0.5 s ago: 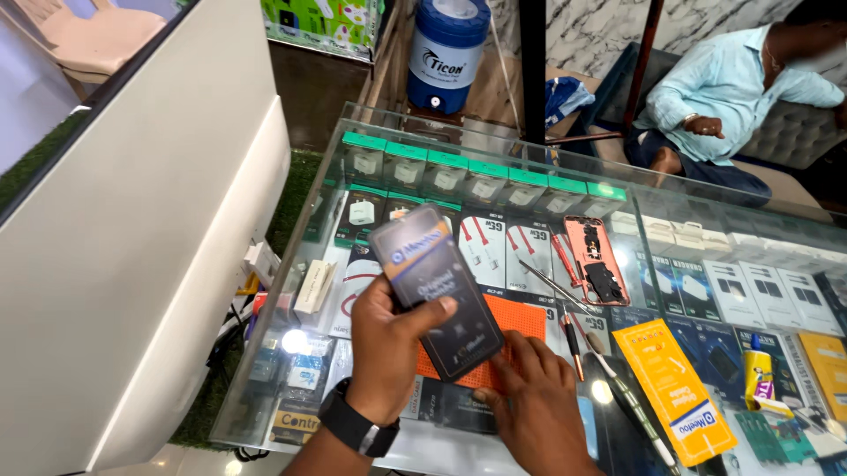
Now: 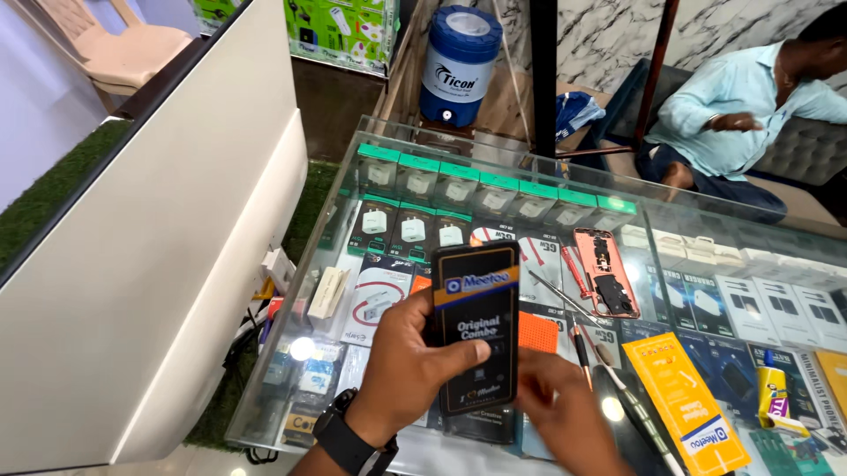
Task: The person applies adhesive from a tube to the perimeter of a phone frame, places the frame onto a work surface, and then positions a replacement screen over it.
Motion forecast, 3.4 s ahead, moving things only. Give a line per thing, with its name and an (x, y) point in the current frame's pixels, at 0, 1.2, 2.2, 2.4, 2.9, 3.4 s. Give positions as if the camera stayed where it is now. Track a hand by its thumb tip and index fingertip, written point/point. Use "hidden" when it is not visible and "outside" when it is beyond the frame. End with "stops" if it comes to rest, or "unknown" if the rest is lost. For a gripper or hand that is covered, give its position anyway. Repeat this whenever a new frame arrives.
phone frame with Meetoo replacement screen: (476, 327) (508, 374) (502, 377) (509, 419) (489, 313) (500, 290)
left hand: (482, 348)/(480, 309) (507, 344)/(514, 348) (402, 311)/(480, 334) (459, 335)/(503, 364) (487, 303)/(493, 294) (494, 287)/(495, 272)
right hand: (506, 395)/(506, 368) (523, 420)/(561, 354) (571, 393)/(621, 404) (593, 438)/(576, 422) (558, 317)/(554, 302) (500, 260)/(517, 216)

